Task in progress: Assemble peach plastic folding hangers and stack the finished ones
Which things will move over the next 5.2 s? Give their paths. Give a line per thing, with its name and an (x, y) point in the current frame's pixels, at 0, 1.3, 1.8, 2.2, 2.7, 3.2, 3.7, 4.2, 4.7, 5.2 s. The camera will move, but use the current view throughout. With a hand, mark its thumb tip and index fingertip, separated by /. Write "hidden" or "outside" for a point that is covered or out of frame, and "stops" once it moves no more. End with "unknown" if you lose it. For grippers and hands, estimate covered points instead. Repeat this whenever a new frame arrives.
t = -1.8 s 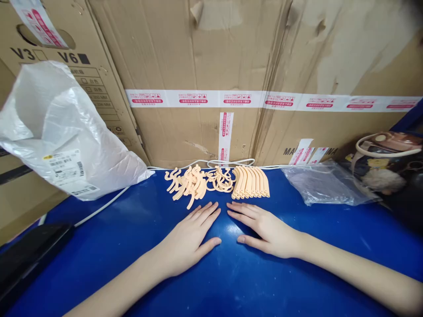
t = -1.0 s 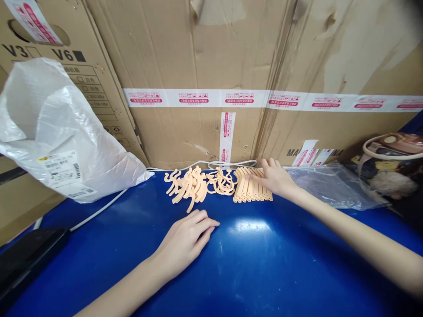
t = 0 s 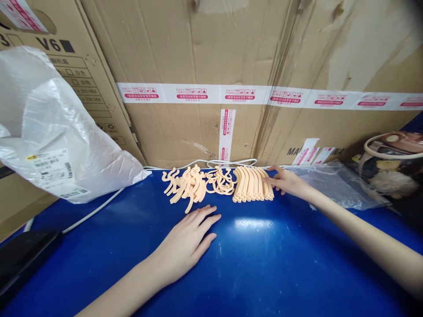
long peach hanger arm: hidden (229, 238) (236, 272) (239, 276) stops
long peach hanger arm: hidden (229, 232) (233, 263) stops
peach hanger hook: hidden hidden hidden hidden hidden hidden (221, 172) (208, 235) (207, 248) (207, 248)
short notched peach hanger extension: hidden hidden hidden hidden hidden hidden hidden hidden (163, 178) (162, 166)
left hand: (214, 235)/(222, 217) (214, 240)/(216, 237) (214, 279)/(214, 268) (224, 277)/(211, 256) (170, 182)/(162, 188) (178, 181)/(168, 189) (172, 182)/(169, 187) (170, 184)/(168, 187) (165, 182)/(162, 188) (158, 173)/(155, 178)
right hand: (262, 179)/(266, 172) (237, 243)/(228, 233) (245, 290)/(251, 264) (241, 265)/(243, 244) (231, 177)/(230, 177) (226, 177)/(228, 179) (228, 178)/(226, 179) (213, 249)/(219, 247) (211, 236)/(212, 237) (243, 222)/(241, 227)

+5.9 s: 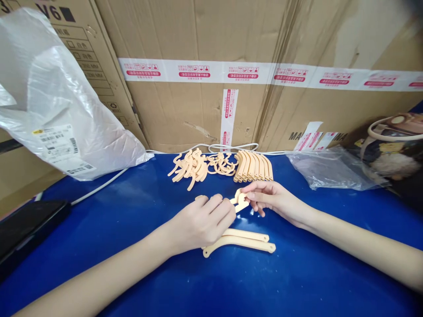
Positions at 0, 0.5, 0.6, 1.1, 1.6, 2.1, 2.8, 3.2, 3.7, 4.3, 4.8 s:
long peach hanger arm: (239, 241) (239, 241) (239, 241) (239, 241) (239, 241) (239, 241) (239, 241) (239, 241) (241, 245) (243, 251) (192, 217)
peach hanger hook: (208, 220) (208, 220) (208, 220) (208, 220) (208, 220) (208, 220) (208, 215) (209, 199) (232, 183) (241, 184) (238, 188)
left hand: (227, 214)/(229, 209) (228, 211)/(230, 202) (225, 208)/(229, 200) (226, 205)/(234, 201) (223, 209)/(229, 204) (222, 212)/(229, 199) (206, 223)/(204, 229) (209, 212)/(203, 213) (242, 219)/(223, 220) (224, 249)/(219, 243) (211, 190)/(213, 203)
right hand: (246, 196)/(240, 193) (248, 195)/(245, 187) (246, 197)/(241, 186) (247, 193)/(245, 194) (248, 194)/(248, 194) (250, 192)/(248, 190) (257, 202)/(248, 202) (252, 201)/(242, 203) (240, 197)/(240, 207) (242, 196)/(241, 192) (239, 199)/(241, 192)

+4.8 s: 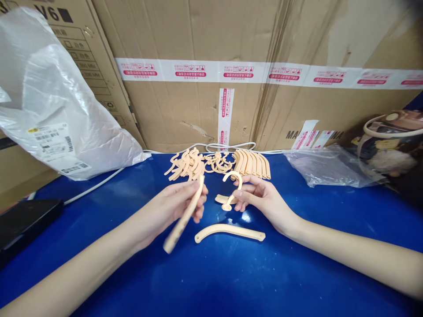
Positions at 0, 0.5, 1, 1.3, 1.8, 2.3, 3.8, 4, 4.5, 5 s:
long peach hanger arm: (187, 214) (194, 210) (197, 210) (194, 208) (194, 209) (195, 209) (189, 225) (188, 227) (190, 235) (192, 234)
long peach hanger arm: (229, 229) (229, 229) (229, 229) (229, 229) (229, 229) (229, 229) (244, 217) (244, 216) (246, 219) (246, 223)
peach hanger hook: (235, 185) (239, 181) (237, 184) (237, 184) (239, 184) (238, 185) (213, 177) (213, 177) (219, 185) (219, 185)
left hand: (204, 184)/(207, 197) (217, 218)/(215, 222) (216, 217)/(220, 214) (215, 217)/(219, 209) (218, 216)/(216, 212) (216, 217)/(221, 206) (216, 189)/(224, 194) (216, 189)/(225, 194) (224, 201)/(230, 209) (224, 201)/(229, 212)
right hand: (234, 193)/(236, 187) (236, 190)/(239, 185) (234, 194)/(235, 183) (233, 195)/(237, 185) (234, 193)/(239, 178) (234, 194)/(229, 171) (230, 218)/(235, 222) (231, 209)/(224, 206) (229, 220)/(231, 219) (230, 221)/(229, 219)

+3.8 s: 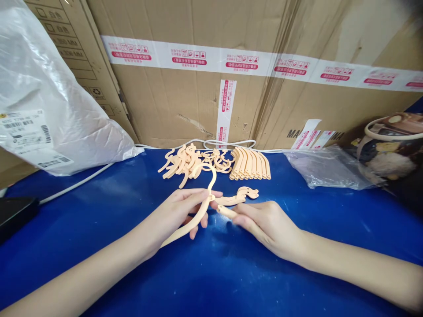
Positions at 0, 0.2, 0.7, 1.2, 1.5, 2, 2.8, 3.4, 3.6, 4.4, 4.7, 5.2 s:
long peach hanger arm: (184, 231) (182, 234) (185, 244) (187, 242) (188, 240) (180, 238) (230, 238) (252, 221) (252, 221) (245, 232) (242, 245) (243, 226)
long peach hanger arm: (246, 222) (245, 221) (247, 224) (247, 229) (248, 231) (250, 226) (235, 182) (251, 181) (248, 189) (238, 191) (241, 191) (243, 187)
peach hanger hook: (211, 177) (212, 177) (219, 187) (218, 186) (221, 188) (228, 193) (230, 189) (252, 195) (249, 199) (236, 200) (238, 201) (242, 198)
short notched peach hanger extension: (237, 197) (237, 197) (237, 197) (237, 197) (237, 197) (237, 197) (237, 197) (236, 197) (200, 201) (198, 202) (197, 197) (197, 186)
short notched peach hanger extension: (239, 200) (239, 200) (239, 200) (239, 200) (239, 200) (239, 200) (239, 200) (238, 201) (203, 195) (193, 201) (189, 204) (189, 204)
left hand: (215, 192)/(224, 197) (216, 192)/(224, 196) (225, 206)/(231, 213) (225, 206)/(229, 217) (226, 208)/(221, 232) (228, 222)/(210, 238) (232, 249)/(224, 245) (239, 255)/(239, 204) (222, 238)/(202, 214) (206, 202)/(199, 210) (201, 196)/(198, 202) (202, 191)/(206, 190)
right hand: (231, 225)/(235, 228) (232, 214)/(223, 210) (230, 227)/(231, 224) (231, 228)/(229, 225) (231, 229)/(231, 228) (229, 226)/(239, 229) (241, 202)/(242, 206) (267, 189)/(263, 192) (263, 191)/(260, 197) (246, 236)/(246, 240) (244, 248)/(244, 252) (242, 229)/(245, 234)

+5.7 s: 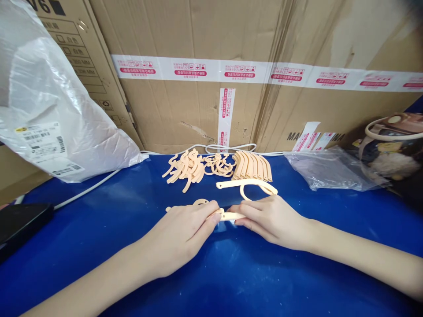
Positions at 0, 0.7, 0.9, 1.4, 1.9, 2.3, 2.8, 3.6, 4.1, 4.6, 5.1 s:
long peach hanger arm: (249, 216) (247, 219) (246, 221) (246, 224) (246, 229) (241, 219) (243, 225) (240, 229) (242, 239) (244, 240) (235, 240)
long peach hanger arm: (247, 182) (244, 188) (244, 190) (244, 192) (244, 188) (235, 190) (235, 193) (240, 179) (242, 179) (248, 177) (241, 183)
peach hanger hook: (247, 191) (244, 196) (244, 198) (244, 200) (242, 196) (236, 199) (239, 205) (239, 190) (239, 187) (241, 183) (237, 190)
short notched peach hanger extension: (210, 215) (213, 224) (213, 226) (213, 228) (208, 237) (201, 230) (203, 233) (218, 202) (227, 220) (225, 229) (216, 235)
left hand: (219, 212)/(212, 230) (222, 225)/(208, 223) (222, 228)/(206, 224) (221, 229)/(205, 232) (218, 235)/(208, 242) (212, 228)/(204, 234) (213, 234)/(204, 238) (205, 221)/(217, 233) (203, 230)/(221, 248) (223, 258)/(223, 254) (222, 246)/(221, 238)
right hand: (239, 221)/(231, 215) (238, 227)/(234, 227) (238, 229)/(234, 230) (237, 231)/(234, 233) (237, 239)/(227, 224) (253, 186)/(247, 192) (243, 203)/(239, 208) (252, 194)/(241, 194) (252, 194)/(242, 193) (252, 191)/(245, 189) (247, 198)/(247, 201)

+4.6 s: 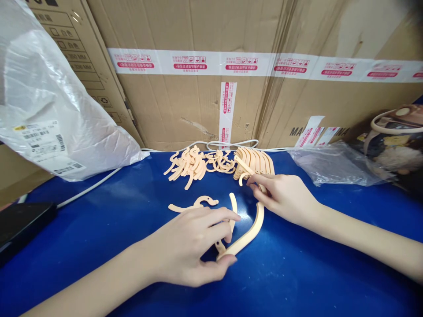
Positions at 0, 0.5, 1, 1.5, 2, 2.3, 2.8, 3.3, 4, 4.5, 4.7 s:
long peach hanger arm: (249, 237) (239, 236) (241, 250) (247, 288) (203, 226) (198, 206) (200, 199) hidden hidden hidden hidden
long peach hanger arm: (251, 173) (245, 179) (243, 216) (263, 251) (228, 246) (216, 228) (216, 222) (216, 222) (222, 222) stops
peach hanger hook: (244, 179) (241, 187) (236, 229) (255, 247) (222, 230) (211, 216) (211, 212) hidden hidden hidden hidden
short notched peach hanger extension: (229, 225) (220, 232) (223, 233) (227, 233) (219, 217) (216, 205) (216, 198) (220, 198) (227, 196) stops
short notched peach hanger extension: (195, 205) (195, 205) (195, 205) (195, 205) (249, 182) (281, 200) (260, 207) (258, 205) (260, 209) (262, 211) (263, 213)
left hand: (228, 255)/(229, 251) (226, 243)/(225, 235) (228, 246)/(236, 238) (230, 268)/(234, 272) (216, 223)/(224, 219) (205, 208)/(214, 212) (204, 207)/(215, 209) (232, 229)/(233, 208) (232, 222)/(234, 218) (234, 224)/(241, 215) (233, 225)/(241, 216)
right hand: (256, 188)/(248, 185) (251, 195)/(250, 197) (250, 225)/(247, 225) (218, 207)/(215, 196) (263, 154)/(262, 163) (264, 183)/(259, 191) (256, 211)/(242, 200) (256, 208)/(248, 208) (249, 216)/(249, 220) (249, 214)/(249, 225) (250, 216)/(251, 224)

